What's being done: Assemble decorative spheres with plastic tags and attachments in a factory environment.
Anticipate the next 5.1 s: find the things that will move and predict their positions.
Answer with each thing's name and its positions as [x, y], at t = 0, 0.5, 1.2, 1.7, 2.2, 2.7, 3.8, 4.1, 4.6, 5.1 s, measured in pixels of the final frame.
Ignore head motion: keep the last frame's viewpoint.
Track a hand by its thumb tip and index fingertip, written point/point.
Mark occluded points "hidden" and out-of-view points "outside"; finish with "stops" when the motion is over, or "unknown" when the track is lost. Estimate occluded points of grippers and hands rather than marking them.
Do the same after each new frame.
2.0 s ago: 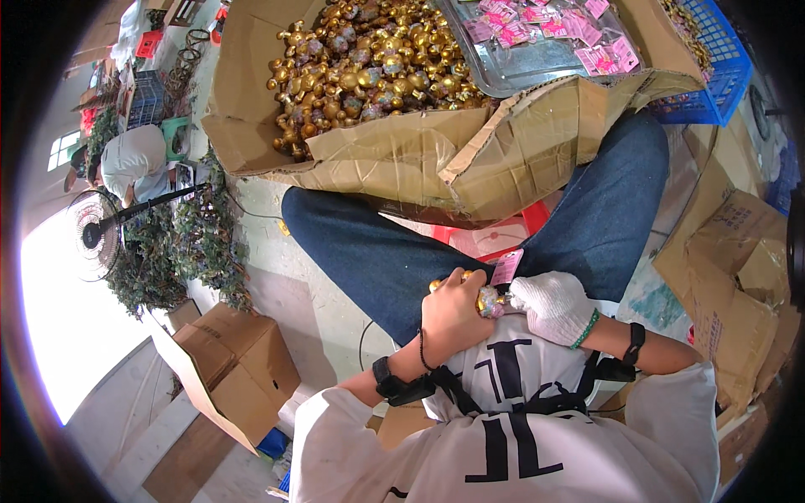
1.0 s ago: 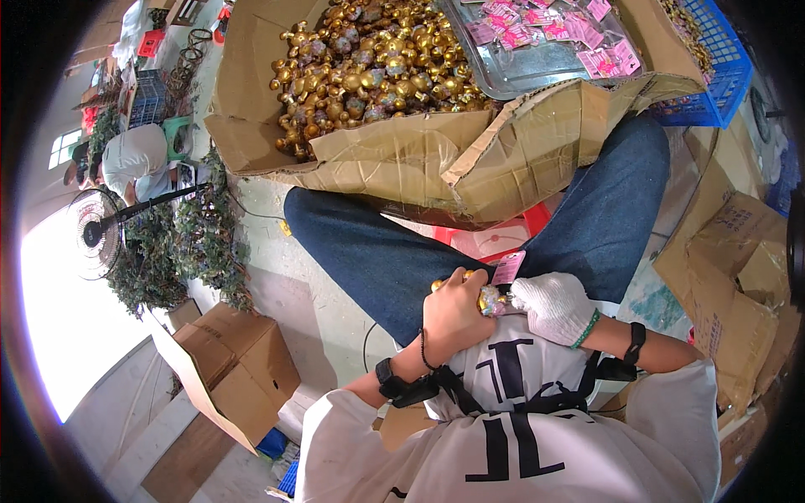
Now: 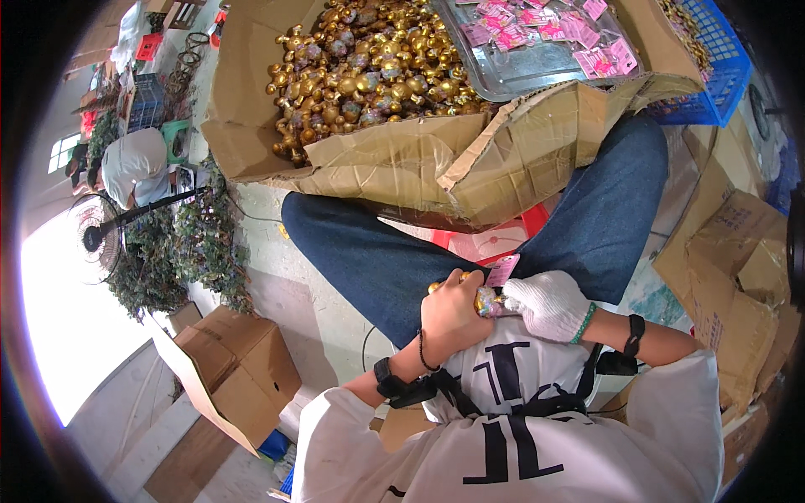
gold bear-shaped ornament: [479, 299] [485, 294] [481, 290] [486, 279] [477, 304] [475, 346] [474, 345] [478, 339] stops
pink tag with metal clasp: [502, 270] [498, 265] [495, 256] [496, 254] [499, 291] [501, 335] [520, 365] [550, 364] [544, 364] [544, 372]
left hand: [484, 312]/[479, 287] [485, 312]/[480, 279] [487, 307]/[478, 271] [481, 297]/[474, 275] [487, 314]/[483, 290] [488, 353]/[478, 334] [488, 353]/[482, 325] [488, 350]/[483, 325] stops
right hand: [516, 304]/[513, 299] [514, 302]/[517, 294] [511, 296]/[517, 289] [508, 291]/[511, 285] [524, 307]/[519, 297] [516, 348]/[505, 335] [528, 345]/[515, 326] [513, 337]/[506, 324] [529, 350]/[513, 339] [517, 355]/[507, 342]

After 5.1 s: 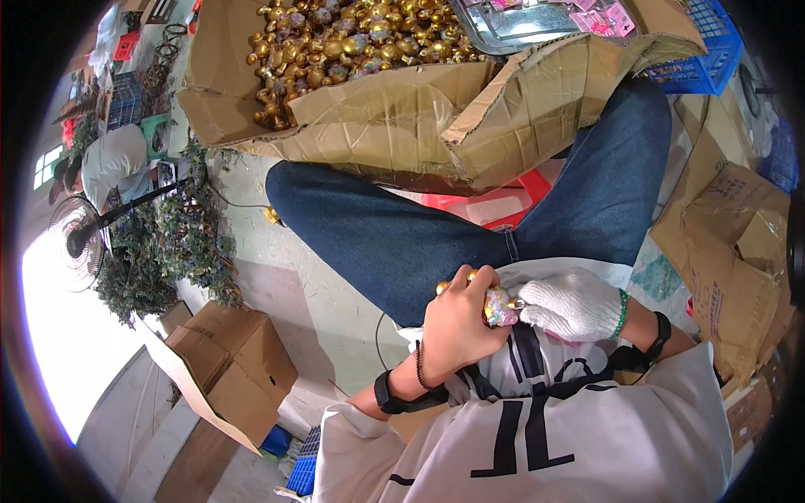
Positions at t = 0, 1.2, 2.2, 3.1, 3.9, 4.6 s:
gold bear-shaped ornament: [492, 304] [500, 293] [504, 279] [508, 272] stops
left hand: [500, 316]/[493, 287] [506, 308]/[496, 278] [507, 296]/[497, 272] [508, 289]/[499, 264] [508, 287]/[496, 266] [512, 286]/[492, 274]
right hand: [535, 323]/[523, 310] [536, 302]/[525, 281] [530, 290]/[532, 274] [529, 278]/[539, 269] [535, 277]/[539, 266] [534, 285]/[532, 274]

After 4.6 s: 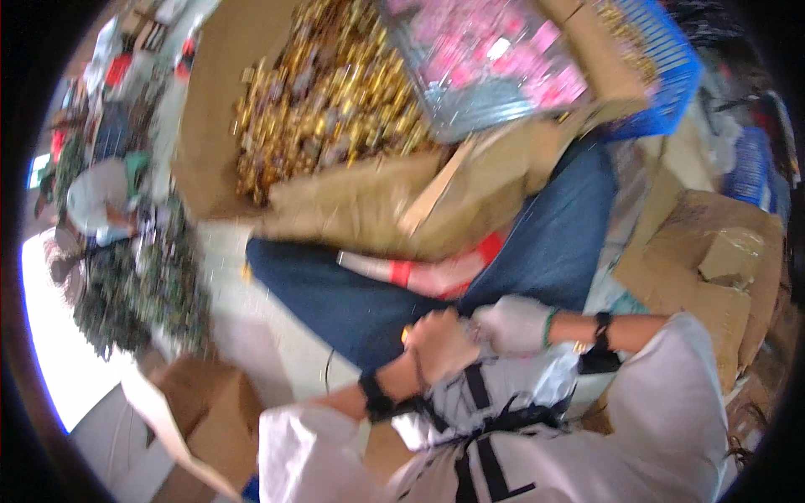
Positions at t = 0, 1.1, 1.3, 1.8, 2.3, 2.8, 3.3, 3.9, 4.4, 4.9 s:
gold bear-shaped ornament: [460, 331] [457, 365] [460, 370] [469, 382] [469, 379] [470, 377] [474, 373] [476, 363] [472, 356] [472, 357]
left hand: [469, 343]/[450, 333] [468, 379]/[452, 352] [486, 379]/[461, 355] [465, 366]/[464, 372] [464, 366]/[458, 369] [469, 366]/[463, 368] [478, 362]/[470, 363] [479, 354]/[469, 358] [480, 346]/[469, 354] [479, 345]/[469, 352]
right hand: [488, 341]/[486, 332] [483, 369]/[469, 357] [497, 370]/[488, 359] [498, 382]/[488, 371] [494, 386]/[487, 368] [500, 380]/[494, 369] [502, 374]/[487, 362] [515, 370]/[498, 360] [501, 367]/[484, 346] [500, 367]/[486, 345]

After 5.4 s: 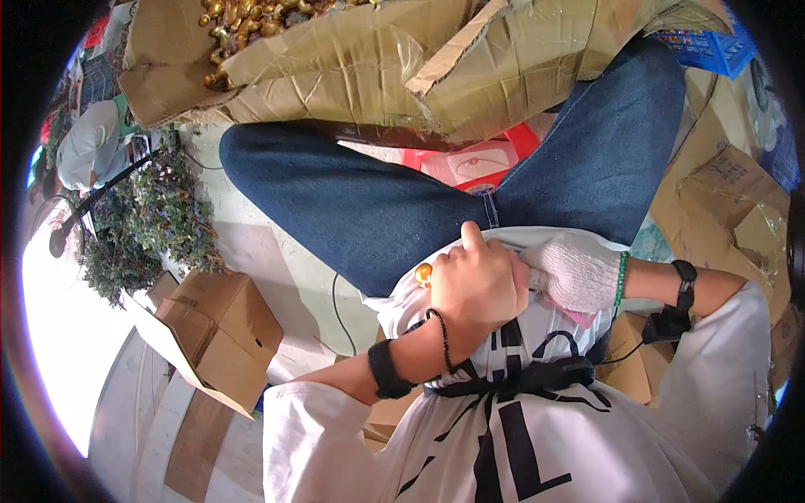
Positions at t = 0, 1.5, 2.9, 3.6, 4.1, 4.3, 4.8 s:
gold bear-shaped ornament: [478, 277] [502, 278] [500, 287] [495, 277] [488, 265] [487, 261] [651, 9]
pink tag with metal clasp: [577, 316] [577, 328] [554, 325] [547, 318] [554, 309] [558, 304] hidden
left hand: [508, 256]/[487, 262] [516, 268]/[503, 271] [496, 262]/[491, 264] [502, 256]/[490, 260] [503, 244]/[485, 256] [501, 244]/[484, 255] [374, 163]/[339, 130]
right hand: [534, 291]/[516, 269] [533, 297]/[521, 276] [529, 291]/[525, 275] [530, 290]/[527, 268] [525, 275]/[512, 255] [521, 273]/[506, 255] [709, 21]/[699, 24]

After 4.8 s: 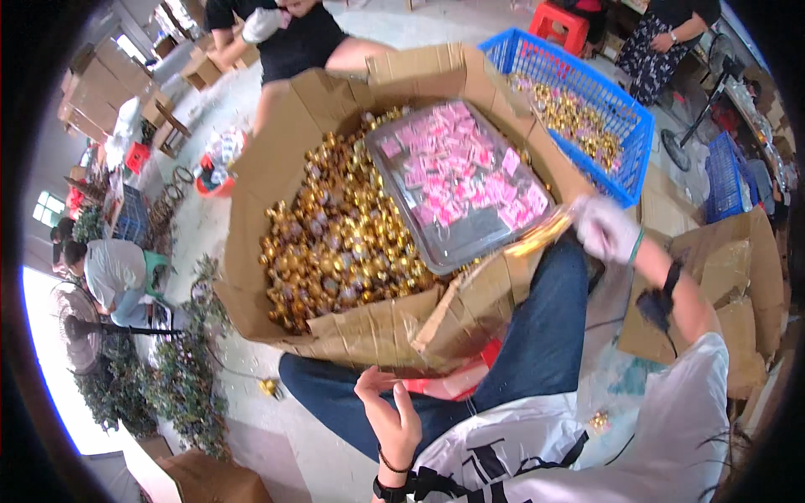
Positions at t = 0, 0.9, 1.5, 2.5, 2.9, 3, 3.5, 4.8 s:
left hand: [399, 386]/[378, 369] [369, 311]/[364, 305] [429, 365]/[427, 364] [376, 343]/[396, 327] [363, 344]/[381, 329] [365, 344]/[382, 329] [365, 337]/[378, 324] [370, 325]/[382, 317]
right hand: [579, 211]/[574, 218] [512, 190]/[506, 188] [391, 279]/[371, 262] [437, 213]/[434, 210] [447, 233]/[447, 222] [450, 236]/[451, 224] [450, 224]/[457, 216] [435, 204]/[438, 210]

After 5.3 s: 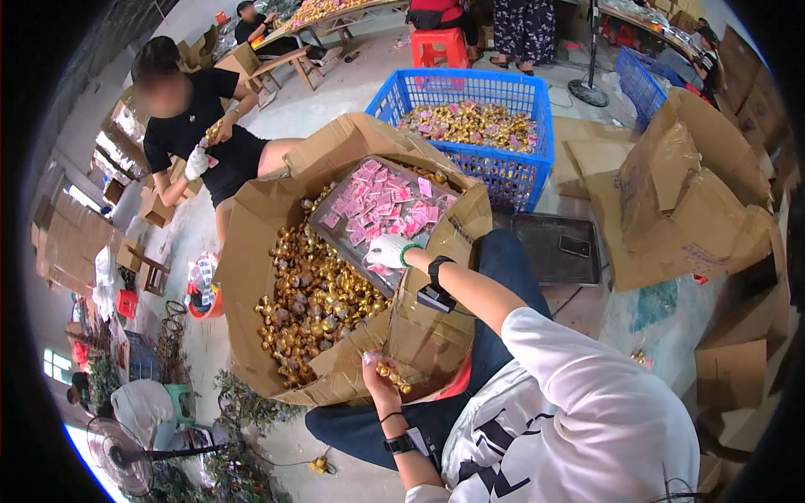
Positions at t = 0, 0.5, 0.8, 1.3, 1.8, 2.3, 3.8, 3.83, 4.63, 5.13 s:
gold bear-shaped ornament: [389, 373] [385, 374] [383, 368] [438, 380] [467, 394] [489, 402] [435, 380] [434, 380] [422, 366] [431, 371]
left hand: [371, 356]/[378, 350] [364, 362]/[371, 353] [363, 357]/[368, 345] [449, 372]/[451, 367] [485, 379]/[490, 393] [499, 378]/[496, 400] [444, 382]/[426, 358] [445, 382]/[426, 354] [433, 371]/[400, 343] [443, 372]/[418, 342]
right hand: [368, 257]/[374, 256] [375, 219]/[374, 209] [389, 215]/[385, 200] [390, 245]/[388, 249] [384, 269]/[381, 268] [381, 284]/[380, 281] [431, 346]/[428, 345] [429, 345]/[427, 344] [433, 354]/[433, 351] [434, 359]/[432, 355]

